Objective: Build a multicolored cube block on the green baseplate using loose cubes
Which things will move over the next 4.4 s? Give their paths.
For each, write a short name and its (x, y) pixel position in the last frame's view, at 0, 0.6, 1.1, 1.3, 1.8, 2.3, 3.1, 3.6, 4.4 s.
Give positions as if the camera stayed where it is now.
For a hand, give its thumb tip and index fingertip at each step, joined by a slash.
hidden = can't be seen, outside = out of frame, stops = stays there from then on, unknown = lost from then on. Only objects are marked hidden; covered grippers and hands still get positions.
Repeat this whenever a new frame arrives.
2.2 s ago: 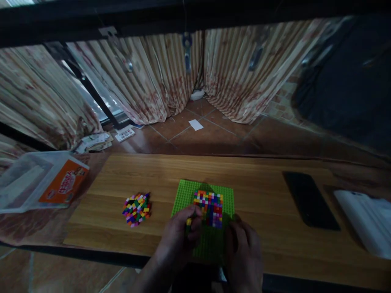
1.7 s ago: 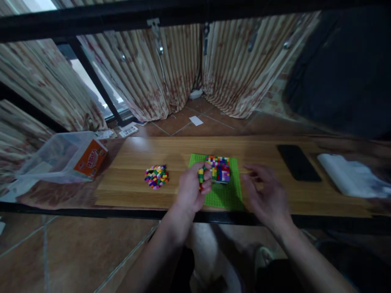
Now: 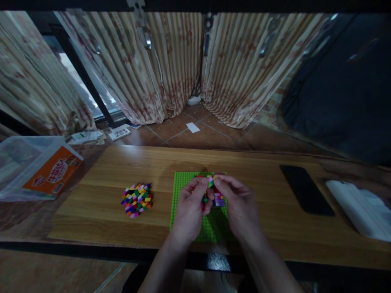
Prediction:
handful of colorful cubes: (205, 199) (196, 193) (190, 193) (190, 194) (190, 194) (192, 195) (194, 192) (201, 202) (191, 195)
yellow cube: (216, 177) (216, 182) (224, 181) (219, 183) (218, 185) hidden hidden hidden hidden
green cube: hidden hidden hidden hidden hidden hidden (210, 187) (212, 188) (220, 184)
pink cube: (210, 178) (211, 181) (192, 174) (192, 174) (192, 175) (196, 175) (210, 182) (210, 183) (195, 175)
left hand: (209, 179)/(209, 187) (214, 181)/(214, 194) (199, 175)/(192, 183) (198, 175)/(191, 182) (199, 176)/(192, 182) (201, 176)/(195, 184) (211, 181)/(209, 196) (211, 182)/(210, 196) (201, 176)/(195, 183)
right hand: (215, 180)/(213, 179) (218, 182)/(216, 184) (224, 183)/(225, 181) (220, 185)/(220, 184) (215, 184)/(219, 182) (215, 184)/(219, 182) (213, 186)/(209, 187) (213, 186)/(211, 189) (220, 185)/(219, 184)

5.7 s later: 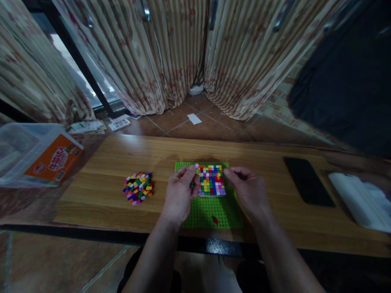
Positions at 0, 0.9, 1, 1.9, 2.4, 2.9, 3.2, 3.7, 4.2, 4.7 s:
red cube: (216, 220) (215, 220) (215, 220) (212, 178) (207, 177) (205, 178) hidden hidden hidden hidden
right hand: (225, 170)/(226, 173) (215, 223)/(214, 227) (216, 221)/(217, 222) (216, 180)/(212, 179) (212, 178)/(207, 178) (211, 178)/(206, 176) (215, 174)/(211, 171) (210, 173)/(211, 169) stops

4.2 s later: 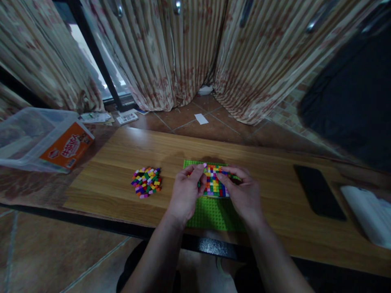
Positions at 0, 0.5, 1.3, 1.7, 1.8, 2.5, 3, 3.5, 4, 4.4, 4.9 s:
handful of colorful cubes: (199, 184) (200, 184) (201, 180) (203, 181) (203, 181) (192, 174) (192, 175) (192, 174) (192, 175) (194, 175) (205, 191)
pink cube: (205, 165) (206, 166) (216, 171) (217, 174) (217, 174) (222, 177) (220, 176) hidden hidden hidden hidden
left hand: (209, 164)/(204, 174) (211, 164)/(205, 174) (222, 174)/(216, 184) (222, 177)/(221, 183) (221, 176)/(221, 182) (208, 167)/(205, 175) (210, 168)/(206, 176) (210, 169)/(207, 176) (211, 168)/(207, 175) (213, 169)/(209, 178) (218, 174)/(216, 182)
right hand: (219, 174)/(220, 170) (218, 174)/(220, 170) (221, 175)/(216, 173) (221, 175)/(218, 175) (221, 175)/(217, 175) (227, 178)/(221, 177) (224, 177)/(221, 179) (228, 172)/(226, 170) (223, 172)/(223, 170) (226, 174)/(220, 170) (222, 180)/(218, 174)

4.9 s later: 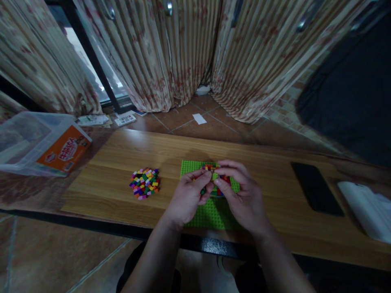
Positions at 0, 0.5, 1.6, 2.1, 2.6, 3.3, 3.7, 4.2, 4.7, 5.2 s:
handful of colorful cubes: (203, 190) (197, 185) (197, 186) (198, 185) (197, 186) (197, 185) (196, 183) (206, 193) (200, 186) (198, 184)
lime green cube: (215, 176) (228, 176) (223, 177) (223, 178) hidden hidden hidden hidden hidden hidden
left hand: (215, 173)/(213, 181) (205, 168)/(206, 172) (207, 168)/(206, 173) (207, 168)/(206, 173) (206, 168)/(206, 172) (207, 169)/(207, 173) (203, 162)/(206, 173) (217, 169)/(217, 188) (208, 163)/(214, 179) (205, 161)/(211, 175)
right hand: (219, 179)/(215, 173) (230, 180)/(226, 175) (229, 179)/(222, 179) (226, 179)/(222, 178) (228, 172)/(228, 166) (223, 172)/(225, 164) (227, 171)/(227, 163) (215, 183)/(209, 180) (232, 177)/(230, 174) (229, 180)/(227, 177)

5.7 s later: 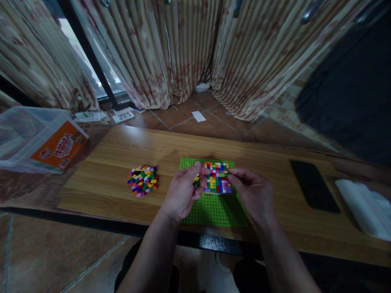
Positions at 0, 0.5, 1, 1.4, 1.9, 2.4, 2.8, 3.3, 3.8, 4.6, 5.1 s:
handful of colorful cubes: (197, 181) (197, 182) (198, 182) (199, 182) (203, 190) (200, 187) (198, 185) stops
pink cube: hidden hidden hidden hidden hidden (238, 169) (232, 176) (231, 175) (229, 173) hidden hidden
left hand: (205, 159)/(210, 174) (206, 160)/(211, 174) (205, 160)/(211, 173) (202, 158)/(213, 175) (209, 162)/(213, 184) (206, 162)/(215, 181) (202, 161)/(211, 178) stops
right hand: (228, 175)/(228, 172) (226, 174)/(230, 170) (226, 173)/(229, 168) (225, 175)/(222, 170) (211, 185)/(204, 181) (239, 169)/(238, 168) (233, 174)/(234, 171) (231, 175)/(230, 171) (226, 173)/(229, 170) (229, 172)/(227, 170) (226, 170)/(225, 171)

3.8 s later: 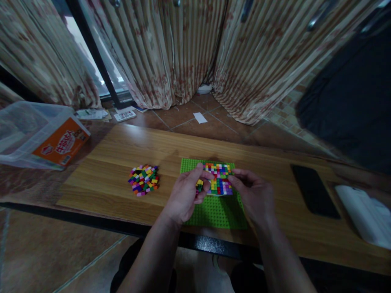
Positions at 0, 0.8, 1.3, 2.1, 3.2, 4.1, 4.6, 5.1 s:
handful of colorful cubes: (199, 187) (199, 186) (199, 187) (197, 185) (188, 182) (177, 180) (196, 186) hidden
yellow cube: hidden hidden hidden hidden (217, 175) (225, 170) (214, 176) (212, 176)
left hand: (206, 164)/(213, 179) (205, 162)/(212, 178) (204, 161)/(213, 178) (199, 159)/(211, 176) (187, 163)/(198, 169) (179, 169)/(182, 164) (202, 171)/(205, 175) (210, 173)/(210, 189)
right hand: (228, 176)/(231, 172) (231, 174)/(229, 173) (228, 172)/(227, 173) (229, 177)/(226, 175) (215, 179)/(216, 178) (227, 173)/(224, 168) (218, 177)/(207, 170) (216, 177)/(209, 165)

